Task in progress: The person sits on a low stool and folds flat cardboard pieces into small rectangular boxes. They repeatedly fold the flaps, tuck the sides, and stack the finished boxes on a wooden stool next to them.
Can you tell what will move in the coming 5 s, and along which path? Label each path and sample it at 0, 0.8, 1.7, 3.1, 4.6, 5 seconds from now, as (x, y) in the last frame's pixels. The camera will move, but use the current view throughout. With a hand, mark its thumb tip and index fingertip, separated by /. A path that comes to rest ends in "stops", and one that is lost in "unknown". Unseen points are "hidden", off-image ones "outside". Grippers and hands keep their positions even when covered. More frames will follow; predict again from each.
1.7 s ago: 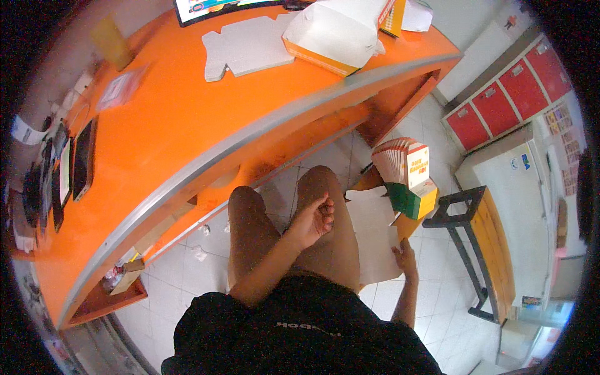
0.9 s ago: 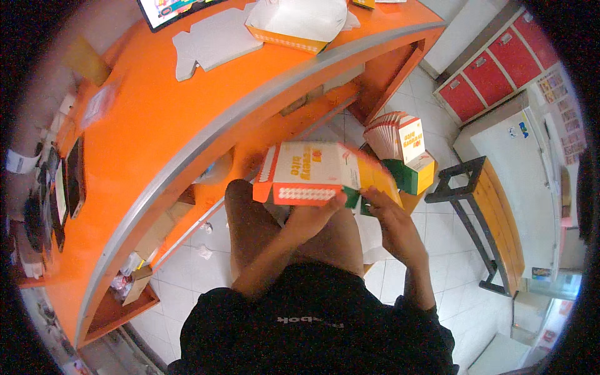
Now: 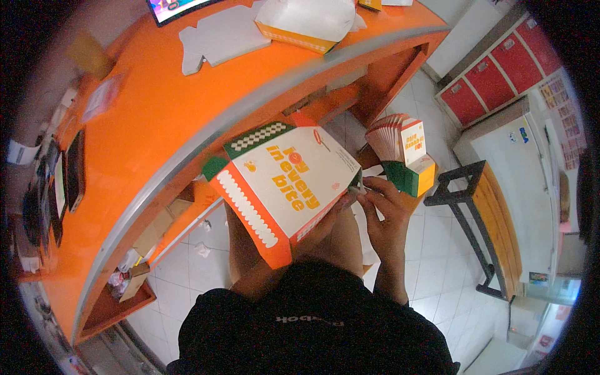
printed cardboard food box: (284, 186) (353, 212) (396, 195) (391, 196) (355, 199) (354, 202)
left hand: (340, 198)/(335, 183) (312, 185)/(306, 170) (343, 197)/(345, 181) (339, 189)/(330, 187) (333, 195)/(343, 172) (330, 182)/(331, 170)
right hand: (361, 204)/(359, 193) (383, 187)/(385, 178) (361, 204)/(368, 194) (357, 209)/(370, 191) (370, 169)/(369, 162) (339, 186)/(346, 182)

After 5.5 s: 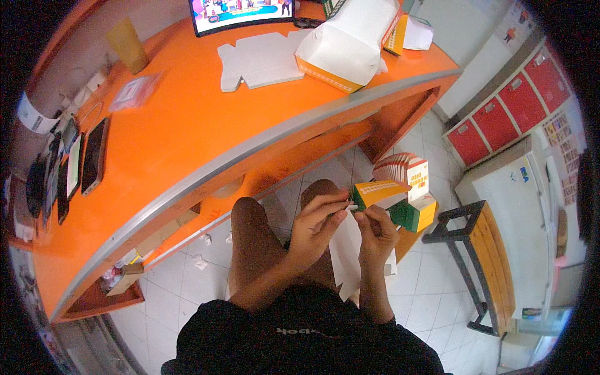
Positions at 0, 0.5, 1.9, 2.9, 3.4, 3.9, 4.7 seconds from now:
printed cardboard food box: (361, 223) (366, 211) (329, 218) (324, 233) (321, 223) (313, 200) (333, 227)
left hand: (344, 216)/(348, 204) (350, 227)/(350, 203) (327, 206)/(325, 195) (346, 219)/(346, 206) (345, 221)/(345, 208) (328, 207)/(331, 198) (339, 219)/(341, 205)
right hand: (355, 216)/(363, 212) (357, 222)/(357, 206) (348, 215)/(342, 186) (356, 215)/(357, 206) (360, 222)/(362, 212) (367, 213)/(373, 195) (359, 214)/(364, 214)

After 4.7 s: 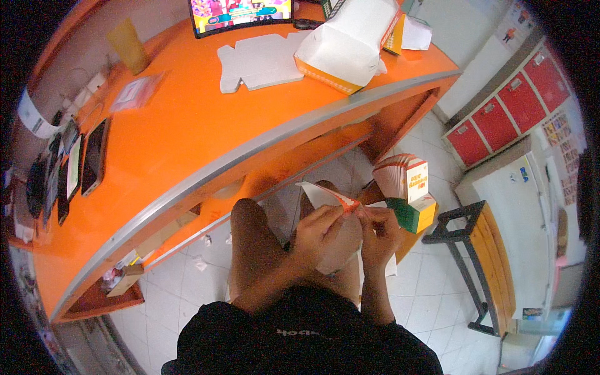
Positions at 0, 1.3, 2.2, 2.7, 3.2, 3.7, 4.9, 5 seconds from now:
printed cardboard food box: (333, 228) (321, 216) (321, 215) (322, 214) (317, 201) (319, 211) (358, 214) (358, 215)
left hand: (339, 220)/(341, 206) (348, 228)/(350, 209) (348, 222)/(348, 212) (347, 220)/(346, 210) (345, 216)/(343, 206) (345, 214)/(338, 203) (333, 215)/(338, 206) (334, 215)/(338, 207)

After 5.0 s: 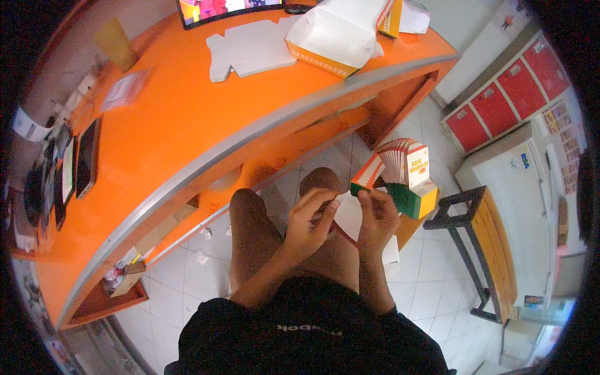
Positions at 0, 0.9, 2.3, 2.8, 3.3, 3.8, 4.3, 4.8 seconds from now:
printed cardboard food box: (358, 202) (369, 194) (334, 220) (345, 2) (327, 51) stops
printed cardboard food box: (390, 250) (390, 250) (390, 250) (390, 250) (370, 232) (371, 203) (318, 228) (326, 207)
left hand: (333, 203)/(337, 194) (346, 211)/(344, 187) (309, 183)/(326, 185) (292, 176)/(313, 181) (319, 187)/(332, 193) (364, 219)/(367, 224) (354, 228)/(349, 214) (357, 231)/(352, 213)
right hand: (362, 194)/(366, 191) (345, 203)/(347, 193) (374, 207)/(369, 200) (413, 3)/(418, 4) (379, 252)/(397, 245) (401, 248)/(397, 231) (377, 224)/(378, 219) (371, 219)/(375, 207)

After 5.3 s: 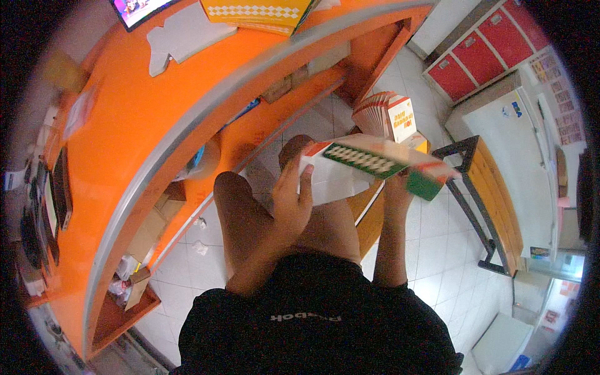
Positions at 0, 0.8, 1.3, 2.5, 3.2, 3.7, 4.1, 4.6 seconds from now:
printed cardboard food box: (366, 169) (369, 135) (377, 175) (374, 169) (387, 170) (325, 212) (322, 195) (328, 192)
left hand: (305, 173)/(299, 150) (336, 183)/(324, 167) (328, 180)/(324, 166) (317, 191)/(320, 172) (342, 194)/(334, 172) (298, 185)/(307, 153) (304, 169)/(303, 153) (319, 181)/(318, 159)
right hand: (388, 167)/(397, 156) (344, 168)/(350, 159) (343, 184)/(356, 170) (348, 183)/(358, 171) (338, 189)/(342, 176) (346, 169)/(338, 158) (325, 164)/(329, 161) (327, 172)/(335, 163)

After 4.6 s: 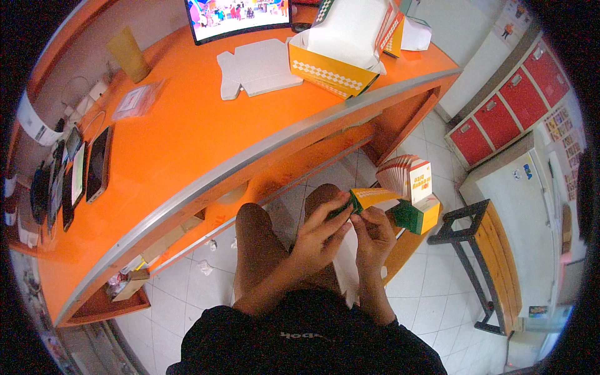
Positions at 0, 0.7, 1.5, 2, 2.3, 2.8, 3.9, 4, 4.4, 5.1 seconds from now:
printed cardboard food box: (356, 234) (337, 240) (332, 233) (329, 247) (328, 247) (328, 247) (342, 208) (333, 213) (321, 231) (307, 212)
left hand: (345, 226)/(348, 207) (308, 201)/(300, 202) (334, 210)/(319, 199) (348, 226)/(345, 214) (347, 228)/(343, 209) (344, 230)/(342, 211) (337, 224)/(341, 228) (346, 227)/(348, 226) (342, 217)/(343, 213) (333, 214)/(332, 203)
right hand: (353, 219)/(360, 212) (369, 216)/(381, 190) (342, 218)/(340, 210) (359, 212)/(364, 213) (353, 220)/(355, 217) (355, 229)/(354, 219) (377, 211)/(398, 195) (371, 212)/(397, 196) (346, 227)/(346, 206) (350, 215)/(352, 212)

